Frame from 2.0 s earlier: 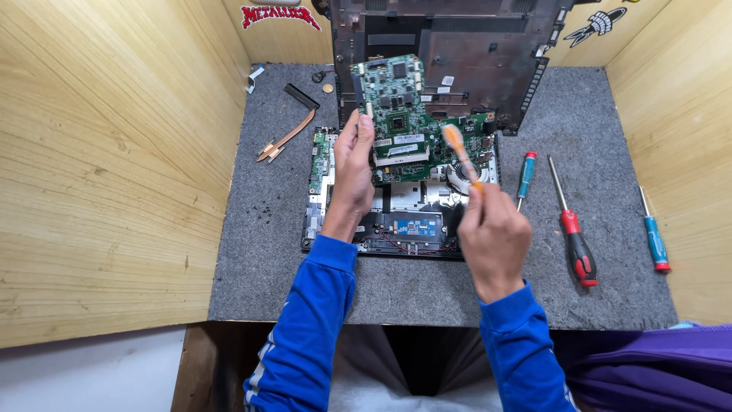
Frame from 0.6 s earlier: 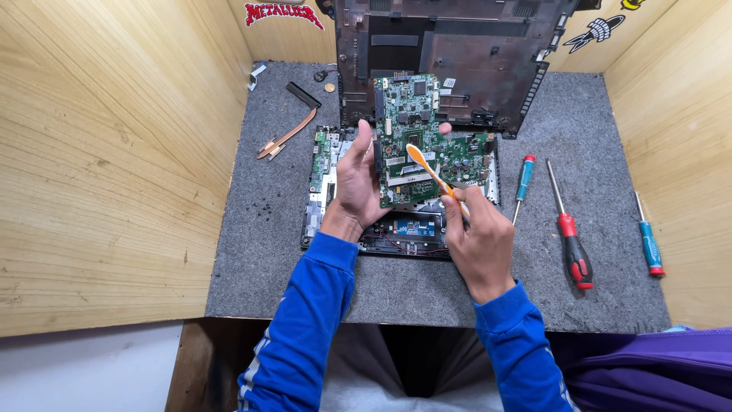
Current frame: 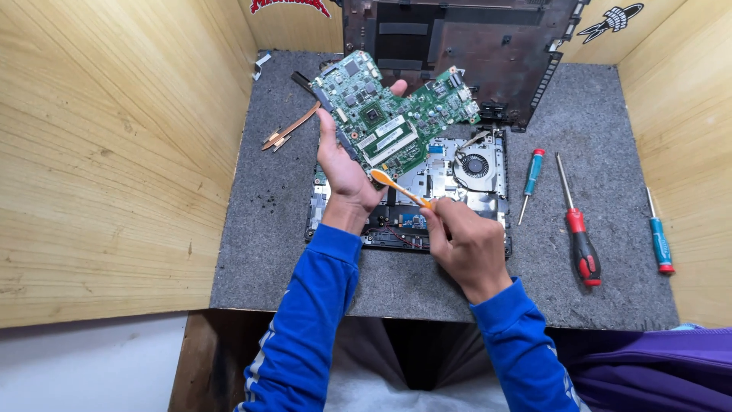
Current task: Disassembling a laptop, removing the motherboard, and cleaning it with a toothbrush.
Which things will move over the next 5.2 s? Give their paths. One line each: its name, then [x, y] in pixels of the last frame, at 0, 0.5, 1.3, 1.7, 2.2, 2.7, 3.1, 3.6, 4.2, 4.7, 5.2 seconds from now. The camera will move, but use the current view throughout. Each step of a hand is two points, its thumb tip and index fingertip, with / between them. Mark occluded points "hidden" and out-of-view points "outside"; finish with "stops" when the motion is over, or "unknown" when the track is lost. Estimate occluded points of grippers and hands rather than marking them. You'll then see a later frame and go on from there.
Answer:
green laptop motherboard: [383, 116] [383, 119] [388, 120] [387, 120] [400, 121] [434, 143] [372, 136] [380, 139] [369, 148] [364, 155] [347, 159]
orange and white toothbrush: [421, 203] [455, 179] [447, 191] [441, 194] [493, 175] [469, 199] [428, 213] [475, 171] [419, 196] [428, 209] [418, 257]
left hand: [319, 107]/[374, 75] [317, 108]/[381, 78] [335, 110]/[383, 80] [335, 105]/[390, 83] [365, 111]/[347, 123] [430, 147]/[439, 118] [342, 115]/[401, 90] [370, 163]/[371, 171] [372, 118]/[412, 103] [338, 110]/[396, 97] [324, 114]/[365, 106]
right hand: [423, 207]/[434, 221] [456, 191]/[462, 201] [447, 200]/[454, 209] [451, 207]/[446, 209] [497, 177]/[496, 186] [458, 208]/[474, 204] [415, 218]/[439, 173] [477, 180]/[480, 190] [420, 210]/[432, 219] [430, 225]/[439, 237] [421, 265]/[431, 277]

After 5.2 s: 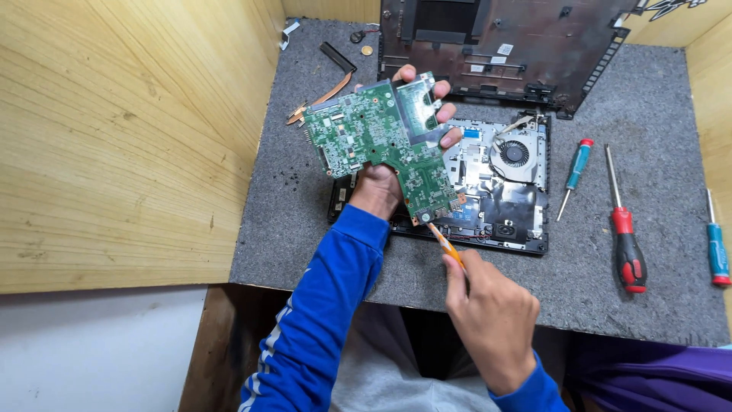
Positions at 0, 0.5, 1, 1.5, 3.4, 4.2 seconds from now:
green laptop motherboard: [383, 137] [385, 138] [366, 132] [362, 129] [407, 143] [502, 159]
orange and white toothbrush: [448, 248] [459, 225] [455, 240] [440, 260] [418, 217] [561, 178]
left hand: [361, 86]/[408, 79] [369, 87]/[417, 81] [352, 80]/[382, 73] [332, 78]/[375, 59] [401, 87]/[483, 87] [471, 130]/[474, 134]
right hand: [452, 257]/[461, 270] [458, 240]/[463, 255] [455, 254]/[459, 267] [444, 275]/[454, 287] [430, 219]/[424, 214] [552, 189]/[559, 202]

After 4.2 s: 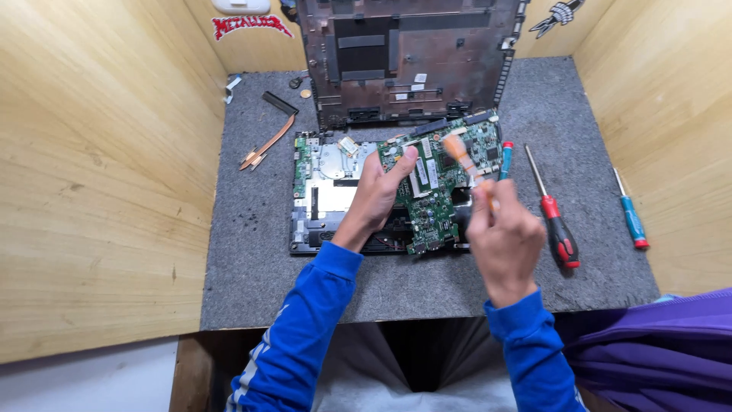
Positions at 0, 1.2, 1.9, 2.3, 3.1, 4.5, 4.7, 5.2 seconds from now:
green laptop motherboard: [437, 174] [214, 81] [242, 82] [217, 92] stops
orange and white toothbrush: [479, 183] [505, 169] [537, 166] [543, 154] [547, 144] stops
small teal screwdriver with red cap: [504, 168] [504, 168] [504, 168] [504, 168] [507, 155] [463, 130] [461, 133] [456, 130]
left hand: [401, 153]/[407, 156] [207, 58]/[202, 59] [201, 72]/[191, 26] [315, 107]/[302, 92] [335, 135]/[327, 127] [427, 178]/[427, 177] [428, 177]/[428, 176] [446, 176]/[447, 176]
right hand: [475, 193]/[484, 204] [503, 174]/[512, 183] [535, 172]/[545, 178] [544, 163]/[554, 166] [501, 163]/[517, 146] [456, 145]/[470, 126] [451, 148]/[463, 132] [444, 155]/[442, 135]

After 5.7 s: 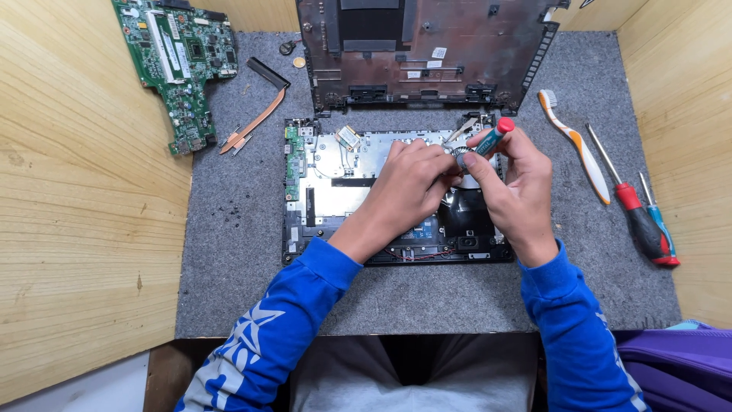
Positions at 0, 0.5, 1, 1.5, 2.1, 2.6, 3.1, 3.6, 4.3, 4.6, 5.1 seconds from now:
small teal screwdriver with red cap: [484, 147] [483, 147] [477, 157] [488, 152] [479, 152] [467, 153] [493, 149] [490, 149] [483, 139] [488, 145] [482, 142]
left hand: [449, 176]/[456, 176] [457, 176]/[461, 176] [451, 180]/[452, 182] [479, 138]/[501, 89] [512, 152]/[528, 118] [504, 162]/[512, 137] [504, 151]/[512, 133] [500, 152]/[509, 135] [493, 144]/[504, 126] [494, 147]/[504, 118] [493, 151]/[491, 130]
right hand: [464, 151]/[470, 140] [472, 156]/[476, 122] [457, 161]/[470, 144] [469, 157]/[471, 133] [468, 163]/[472, 138] [463, 168]/[459, 154] [464, 161]/[466, 153] [464, 161]/[465, 158] [464, 165]/[472, 138] [461, 164]/[458, 151] [461, 165]/[463, 148]

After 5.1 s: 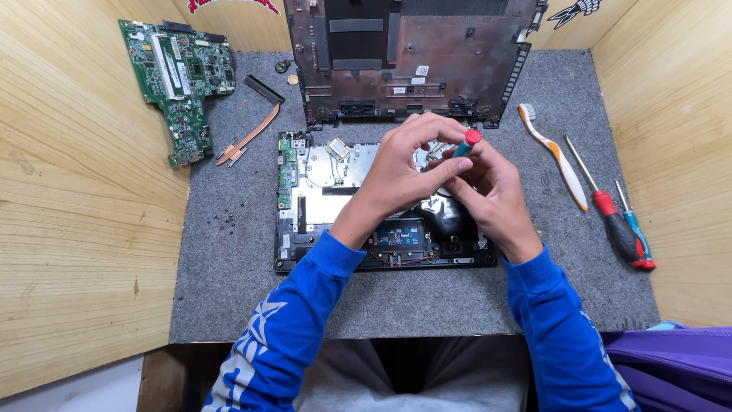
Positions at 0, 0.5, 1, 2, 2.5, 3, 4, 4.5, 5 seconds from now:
small teal screwdriver with red cap: [461, 153] [455, 156] [501, 137] [516, 126] [486, 156] [518, 118] [464, 118] [481, 110] [480, 113]
left hand: [468, 161]/[466, 142] [479, 169]/[470, 137] [438, 156]/[457, 148] [276, 238]/[277, 223] [224, 266]/[219, 250] [418, 188]/[422, 172] [448, 176]/[440, 147] [483, 96]/[506, 55] [517, 107]/[487, 103]
right hand: [442, 175]/[444, 160] [442, 176]/[441, 164] [479, 153]/[471, 135] [505, 141]/[506, 128] [469, 163]/[478, 163] [495, 121]/[511, 101] [450, 127]/[457, 114] [459, 124]/[461, 115] [463, 126]/[477, 126]

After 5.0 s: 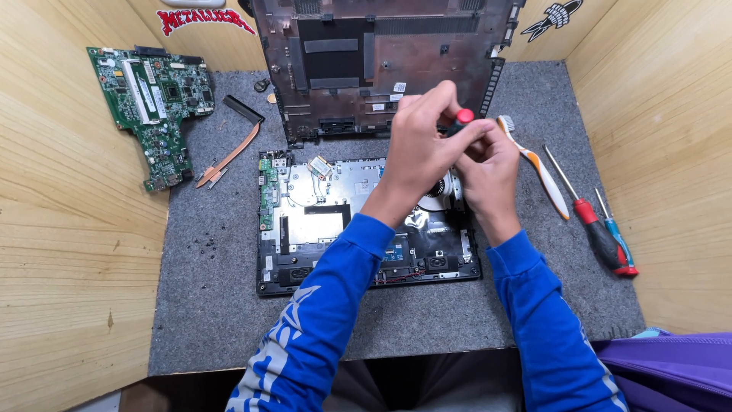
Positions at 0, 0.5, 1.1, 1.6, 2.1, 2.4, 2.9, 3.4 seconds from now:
small teal screwdriver with red cap: [457, 128] [465, 121] [534, 197] [533, 195] [533, 195] [533, 195] [533, 195] hidden
large red and black screwdriver: [587, 215] [587, 215] [587, 215] [598, 200] [538, 109] [522, 100] [501, 115] [505, 121]
left hand: [494, 122]/[464, 118] [465, 128]/[471, 103] [449, 152]/[452, 145] [421, 147]/[427, 144] [427, 137]/[431, 84] [446, 150]/[457, 149] [433, 161]/[441, 157] [406, 156]/[435, 161]
right hand: [443, 139]/[457, 139] [452, 132]/[458, 134] [532, 204]/[546, 198] [600, 232]/[614, 201] [589, 101]/[607, 84] [583, 32]/[581, 55] [539, 63]/[557, 77] [540, 80]/[557, 66]

